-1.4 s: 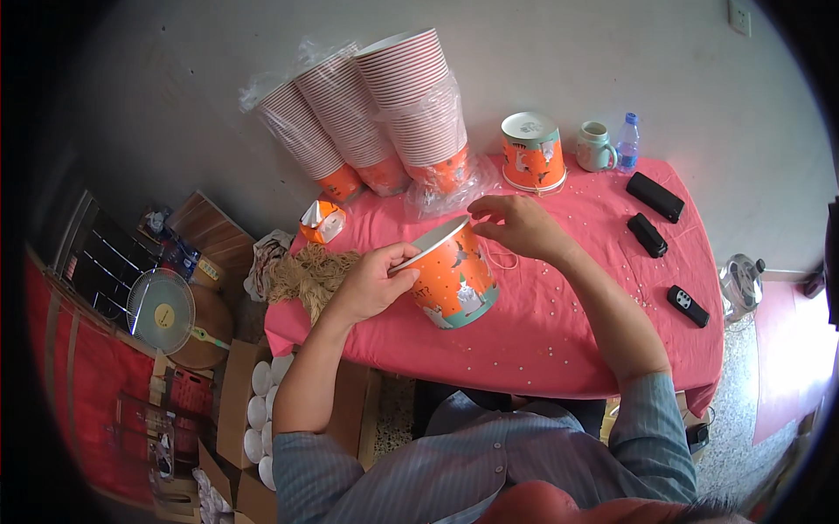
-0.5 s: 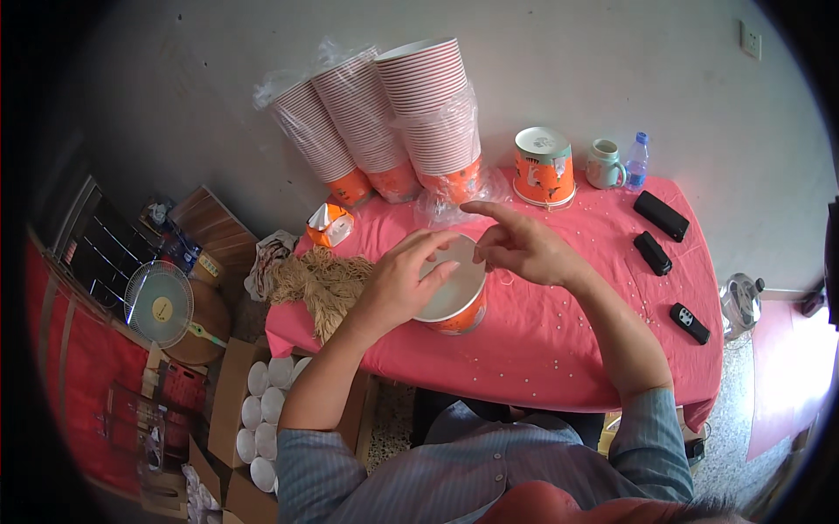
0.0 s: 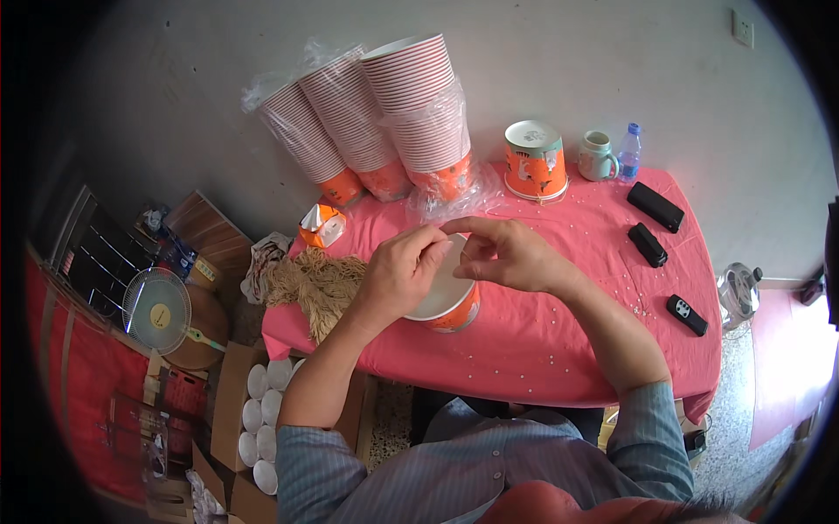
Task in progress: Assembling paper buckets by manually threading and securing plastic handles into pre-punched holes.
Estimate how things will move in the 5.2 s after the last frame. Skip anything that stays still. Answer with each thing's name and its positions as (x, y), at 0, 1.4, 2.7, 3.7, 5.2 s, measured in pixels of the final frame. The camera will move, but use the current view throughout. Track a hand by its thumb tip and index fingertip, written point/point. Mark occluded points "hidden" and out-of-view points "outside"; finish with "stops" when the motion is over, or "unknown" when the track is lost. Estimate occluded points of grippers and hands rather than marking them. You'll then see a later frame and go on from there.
thin tan handle cord: (454, 238) (491, 236) (471, 240) (539, 289) (540, 287)
left hand: (449, 246)/(443, 245) (482, 235)/(480, 248) (467, 243)/(462, 248) (464, 244)/(470, 262) (458, 243)/(454, 246)
right hand: (467, 270)/(446, 232) (507, 232)/(507, 228) (484, 243)/(478, 234) (485, 254)/(477, 249) (479, 231)/(485, 244)

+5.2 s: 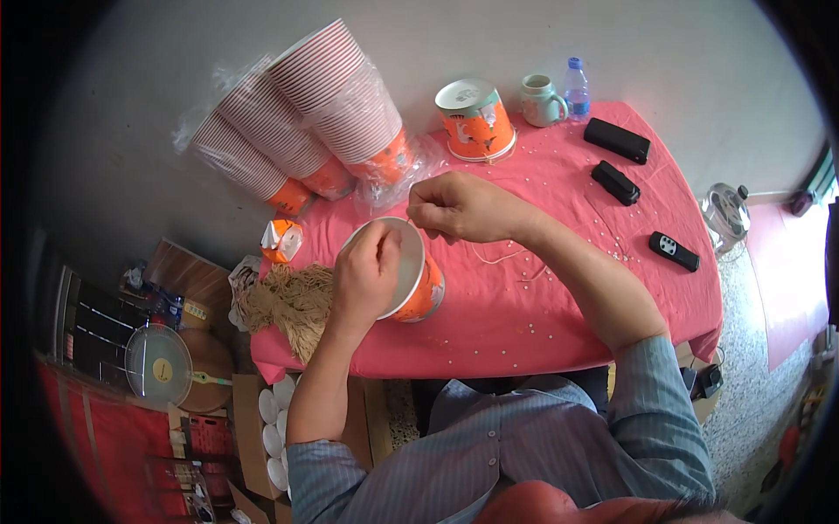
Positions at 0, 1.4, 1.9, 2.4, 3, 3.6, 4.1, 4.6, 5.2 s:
orange printed paper bucket: (408, 275) (390, 263) (386, 287) (386, 275) (381, 272) (398, 275) stops
thin tan handle cord: (496, 258) (402, 245) (456, 271) (463, 272) (420, 242) (486, 260) (490, 254) (441, 203) (433, 201)
left hand: (397, 231)/(395, 235) (391, 260)/(384, 274) (401, 249)/(395, 244) (403, 244)/(396, 236) (406, 238)/(405, 240) (393, 211)/(390, 194) (417, 218)/(423, 224) (430, 212)/(432, 219) (418, 206)/(423, 216)
right hand: (414, 214)/(426, 226) (406, 235)/(405, 232) (415, 232)/(418, 232) (413, 232)/(421, 236) (419, 231)/(425, 244) (412, 219)/(412, 222) (414, 194)/(413, 208) (436, 176)/(423, 165) (442, 186)/(449, 184)

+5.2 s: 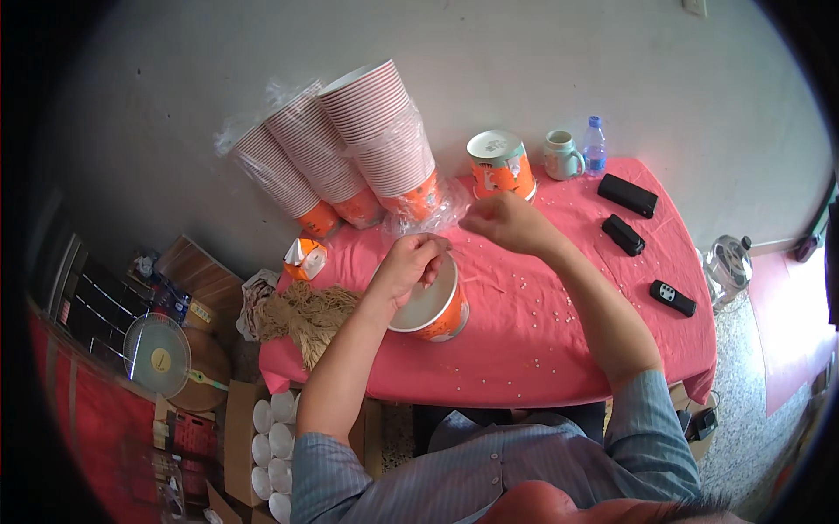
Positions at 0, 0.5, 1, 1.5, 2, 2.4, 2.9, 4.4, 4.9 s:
thin tan handle cord: (459, 238) (473, 283) (457, 265) (476, 284) (460, 240) (470, 278) (472, 270) (468, 282) (468, 280)
left hand: (445, 242)/(448, 251) (446, 244)/(448, 254) (445, 243)/(451, 250) (444, 252)/(452, 254) (430, 253)/(436, 258) (440, 247)/(445, 256) (447, 243)/(452, 244) (444, 254)/(450, 261) (453, 258)/(458, 263)
right hand: (469, 226)/(474, 225) (464, 232)/(464, 230) (463, 256)/(463, 255) (453, 241)/(451, 242) (475, 218)/(480, 216) (473, 251)/(470, 250) (471, 247)/(476, 246) (457, 248)/(452, 242) (453, 242)/(453, 243)

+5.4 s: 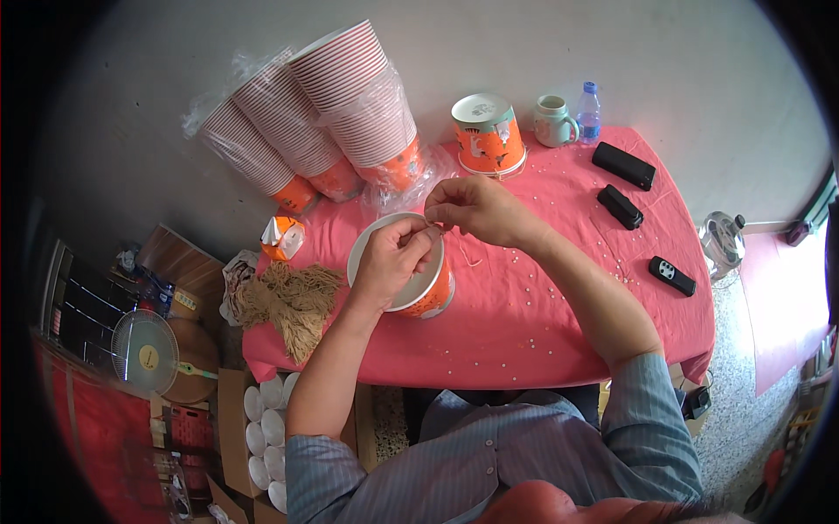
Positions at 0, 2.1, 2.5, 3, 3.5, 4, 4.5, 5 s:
thin tan handle cord: (459, 249) (430, 240) (432, 240) (428, 235) (428, 235) (424, 225) stops
left hand: (435, 231)/(440, 237) (414, 232)/(420, 250) (418, 235)/(423, 252) (416, 227)/(427, 244) (417, 223)/(430, 239) (408, 219)/(424, 227) (407, 217)/(420, 219) (407, 218)/(418, 219)
right hand: (434, 211)/(435, 217) (437, 225)/(435, 220) (437, 224)/(433, 221) (433, 229)/(425, 227) (435, 226)/(430, 224) (434, 226)/(435, 225) (440, 229)/(438, 227) (450, 209)/(447, 208)

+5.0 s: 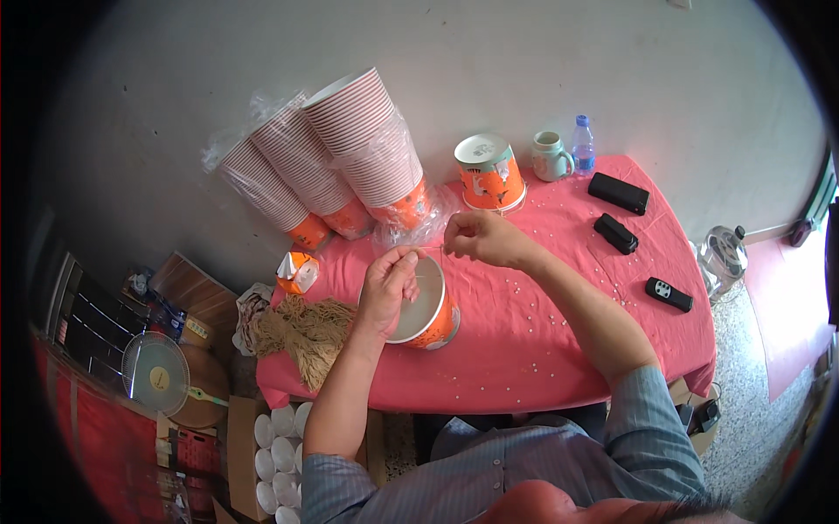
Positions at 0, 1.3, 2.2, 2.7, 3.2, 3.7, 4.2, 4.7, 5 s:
orange printed paper bucket: (418, 304) (418, 304) (425, 317) (423, 318) (420, 327) (406, 368) stops
thin tan handle cord: (431, 257) (447, 246) (462, 238) (480, 218) (511, 185) (429, 264) (421, 292) (436, 320) (434, 312)
left hand: (415, 255)/(425, 256) (453, 253)/(453, 244) (448, 276)/(448, 279) (447, 276)/(453, 278) (438, 273)/(440, 263) (427, 275)/(421, 254) (406, 281)/(410, 275) (433, 325)/(441, 321) (429, 323)/(438, 321)
right hand: (454, 247)/(452, 246) (452, 237)/(456, 244) (495, 175)/(480, 175) (554, 146)/(534, 130) (550, 130)/(535, 133) (433, 265)/(436, 257) (429, 288)/(419, 268) (446, 322)/(424, 315) (442, 314)/(437, 303)

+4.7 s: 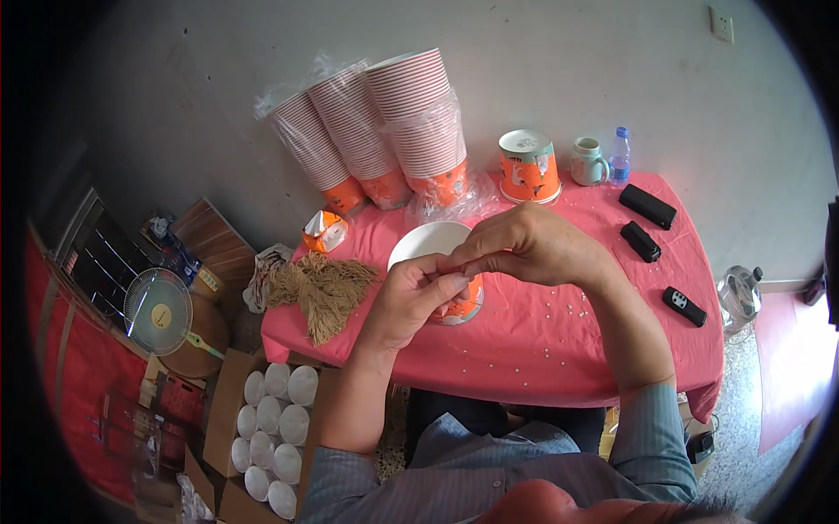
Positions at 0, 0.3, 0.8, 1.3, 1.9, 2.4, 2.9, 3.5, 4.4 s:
orange printed paper bucket: (439, 271) (439, 271) (439, 271) (439, 271) (439, 271) (439, 271) (454, 272) (482, 243) (481, 244)
thin tan handle cord: (464, 271) (463, 263) (456, 263) (442, 261) (423, 254) (416, 244) (435, 236) (440, 249) (439, 254)
left hand: (460, 277)/(467, 276) (456, 275)/(463, 277) (451, 269)/(452, 270) (412, 246)/(426, 240) (415, 262)/(422, 250) (367, 254)/(368, 235) (415, 279)/(416, 271) (440, 268)/(435, 272) (442, 268)/(438, 274)
right hand: (474, 271)/(455, 260) (472, 264)/(468, 253) (460, 257)/(470, 250) (444, 250)/(427, 234) (433, 249)/(432, 254) (446, 229)/(442, 238) (449, 234)/(449, 240) (455, 246)/(457, 243) (454, 252)/(458, 249)

